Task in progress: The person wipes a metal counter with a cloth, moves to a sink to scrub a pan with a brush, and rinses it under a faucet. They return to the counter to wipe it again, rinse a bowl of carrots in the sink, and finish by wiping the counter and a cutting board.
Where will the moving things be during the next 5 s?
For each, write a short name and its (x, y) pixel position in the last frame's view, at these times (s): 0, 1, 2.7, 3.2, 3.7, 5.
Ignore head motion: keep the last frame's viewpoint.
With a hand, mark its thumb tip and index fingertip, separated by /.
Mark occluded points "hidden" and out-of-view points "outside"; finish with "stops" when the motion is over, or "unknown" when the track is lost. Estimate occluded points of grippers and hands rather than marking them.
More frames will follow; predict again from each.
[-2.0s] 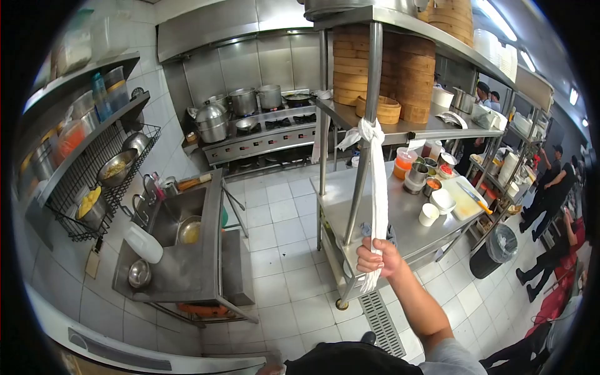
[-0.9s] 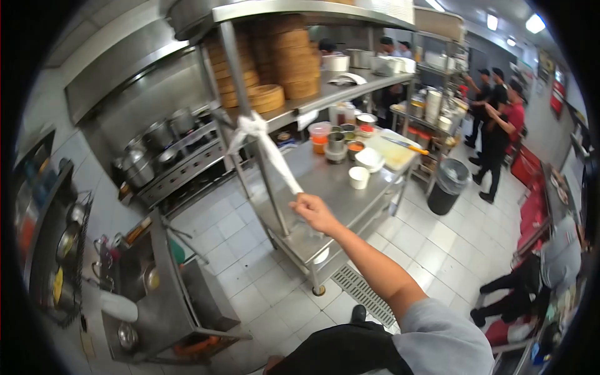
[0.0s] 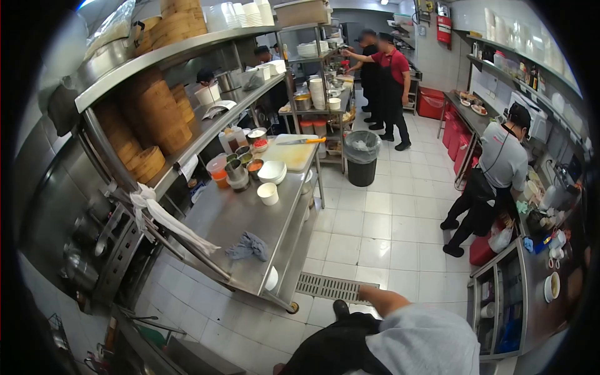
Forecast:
white knotted towel: (172, 223) (184, 230) hidden hidden hidden hidden
left hand: (290, 358)/(288, 360) (195, 241)/(193, 237) unknown
right hand: (352, 297)/(354, 297) (384, 316)/(387, 320) unknown

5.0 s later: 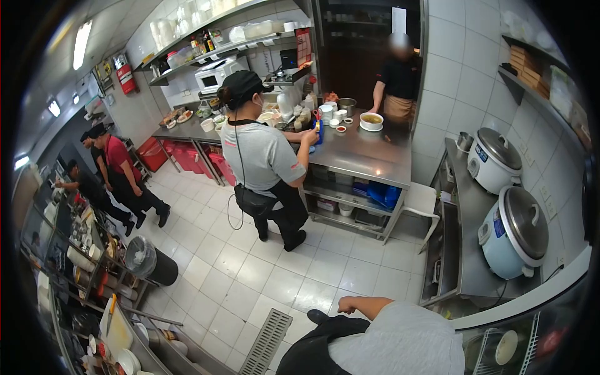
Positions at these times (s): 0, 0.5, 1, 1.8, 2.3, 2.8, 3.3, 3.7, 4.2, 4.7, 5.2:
blue-gray wiping cloth: outside outside outside outside outside outside outside outside outside (165, 360) (161, 301)

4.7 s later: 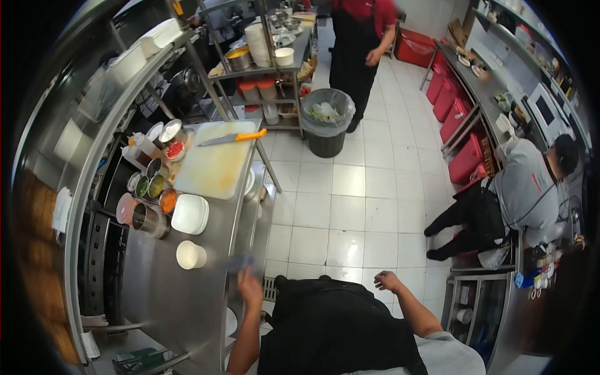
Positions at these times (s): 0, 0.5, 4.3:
blue-gray wiping cloth: (239, 262) (319, 227) (249, 127)
left hand: (251, 276)/(248, 265) (316, 227)/(319, 219) (195, 74)/(191, 87)
right hand: (373, 273)/(372, 276) (320, 222)/(315, 221) (242, 123)/(244, 128)

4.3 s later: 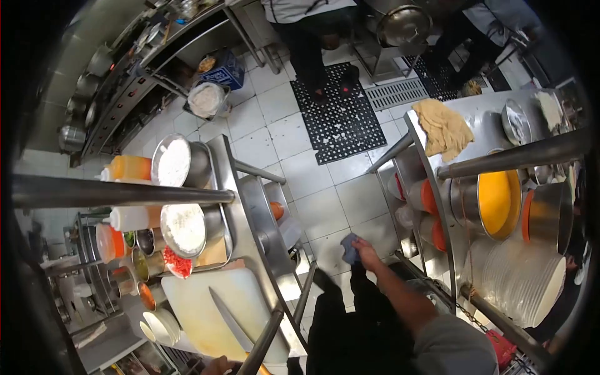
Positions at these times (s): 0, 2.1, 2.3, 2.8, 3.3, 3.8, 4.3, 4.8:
blue-gray wiping cloth: (351, 247) hidden hidden hidden (257, 175) (316, 146) (324, 141) (313, 172)

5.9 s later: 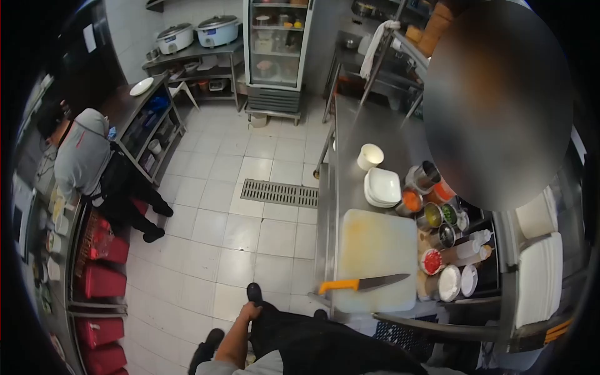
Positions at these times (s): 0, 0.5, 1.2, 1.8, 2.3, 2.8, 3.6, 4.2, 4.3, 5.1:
blue-gray wiping cloth: hidden hidden (297, 140) (293, 112) (337, 120) (322, 162) (332, 144) (348, 154) (338, 152) (299, 98)
left hand: (262, 305)/(254, 303) (213, 275)/(212, 279) (233, 164)/(245, 176) (291, 112)/(295, 113) (335, 122)/(337, 124) (320, 161)/(320, 163) (333, 145)/(334, 145) (349, 151)/(352, 155) (339, 149)/(341, 152) (301, 94)/(301, 97)
right hand: (376, 352)/(371, 352) (339, 345)/(337, 344) (295, 144)/(298, 140) (341, 116)/(350, 111) (350, 115)/(357, 112) unknown

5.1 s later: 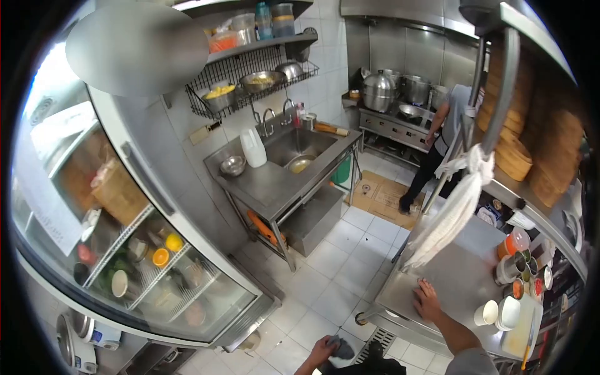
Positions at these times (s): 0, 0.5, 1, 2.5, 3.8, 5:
blue-gray wiping cloth: (341, 348) (354, 310) (328, 207) (244, 191) (300, 161) (273, 185)
left hand: (337, 342)/(337, 340) (355, 313)/(363, 306) (271, 316)/(273, 320) (228, 174)/(225, 180) (231, 175)/(234, 179) (269, 190)/(264, 188)
right hand: (413, 301)/(414, 289) (367, 299)/(357, 301) (335, 194)/(329, 195) (251, 202)/(243, 201) (306, 161)/(299, 158) (282, 189)/(275, 188)

